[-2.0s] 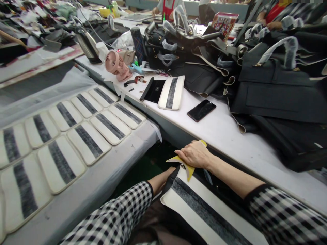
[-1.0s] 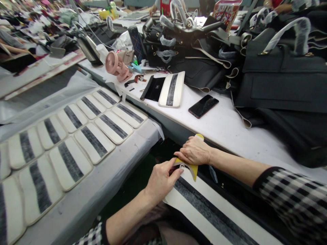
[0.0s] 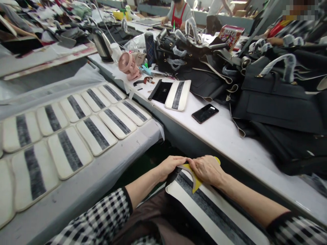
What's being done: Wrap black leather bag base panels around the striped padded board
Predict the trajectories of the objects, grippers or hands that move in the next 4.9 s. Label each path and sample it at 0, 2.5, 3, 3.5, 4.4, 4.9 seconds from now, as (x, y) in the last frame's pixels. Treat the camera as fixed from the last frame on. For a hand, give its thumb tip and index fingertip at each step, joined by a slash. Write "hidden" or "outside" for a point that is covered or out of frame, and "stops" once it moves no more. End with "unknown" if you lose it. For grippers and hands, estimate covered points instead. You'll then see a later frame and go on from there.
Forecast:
yellow scraper tool: (199, 174) (158, 212) (161, 205) (162, 205) (171, 210) (177, 207)
black leather bag with striped padded base: (214, 214) hidden hidden hidden (229, 227) (231, 227)
right hand: (188, 160)/(195, 170) (159, 196)/(152, 196) (164, 192)/(154, 190) (163, 191)/(155, 189) (172, 193)/(156, 196) (174, 190)/(159, 198)

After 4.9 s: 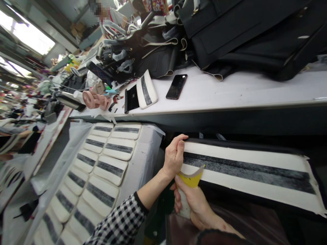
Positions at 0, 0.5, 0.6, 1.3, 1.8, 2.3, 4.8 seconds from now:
yellow scraper tool: (188, 186) (191, 191) (190, 191) (253, 88) (250, 92) stops
black leather bag with striped padded base: (244, 174) (257, 179) (255, 178) (233, 171) (240, 169) (235, 168) hidden
left hand: (182, 141)/(189, 138) (203, 147)/(195, 137) (205, 148)/(196, 137) (200, 165)/(189, 141) (206, 157)/(193, 135) (192, 149)/(186, 134) unknown
right hand: (177, 174)/(173, 188) (185, 181)/(177, 194) (186, 186)/(178, 193) (251, 95)/(254, 87) (264, 100)/(258, 93) (321, 155)/(294, 144) unknown

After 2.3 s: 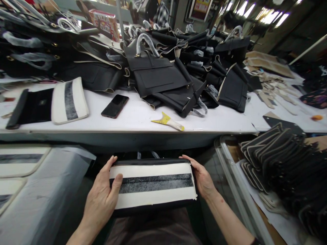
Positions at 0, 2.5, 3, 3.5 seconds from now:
black leather bag with striped padded base: (152, 184) hidden hidden (153, 169)
black leather base panel with studs: hidden outside outside (178, 210)
right hand: (192, 161)/(184, 156) outside unknown

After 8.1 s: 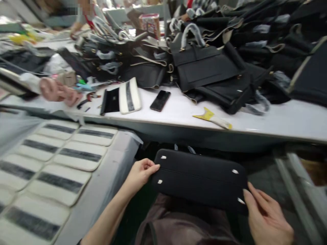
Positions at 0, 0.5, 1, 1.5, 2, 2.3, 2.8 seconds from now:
black leather base panel with studs: (199, 178) (195, 179) (192, 175) (191, 177) stops

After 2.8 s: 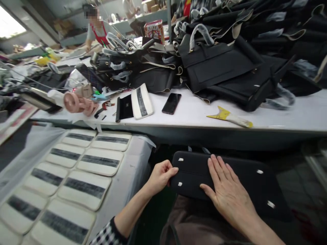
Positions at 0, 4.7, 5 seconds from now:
black leather bag with striped padded base: hidden (120, 217) (155, 235)
black leather base panel with studs: (220, 184) hidden outside
right hand: (201, 184)/(210, 160) (99, 163)/(114, 156) (101, 186)/(114, 175)

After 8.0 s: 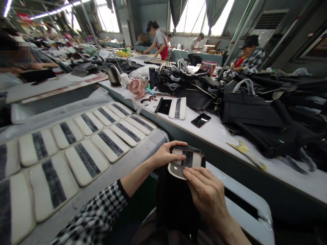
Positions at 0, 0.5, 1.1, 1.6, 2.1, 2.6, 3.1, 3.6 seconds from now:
black leather bag with striped padded base: (186, 163) (188, 179) (185, 185) (173, 193) (169, 189) (169, 187) (176, 185) (185, 187)
black leather base panel with studs: (179, 194) (186, 211) outside (175, 204) (177, 191) (177, 190) (182, 190) (185, 192)
left hand: (185, 158)/(186, 145) (190, 165)/(190, 152) (188, 163)/(188, 150) (173, 148)/(183, 146) (178, 173)/(172, 155) (180, 171)/(175, 156) (177, 165)/(179, 158) (177, 165)/(177, 158)
right hand: (189, 178)/(182, 173) (198, 234)/(182, 217) outside (187, 169)/(184, 169) (189, 156)/(188, 154) (189, 155)/(188, 153) (196, 155)/(200, 150) (203, 169)/(201, 171)

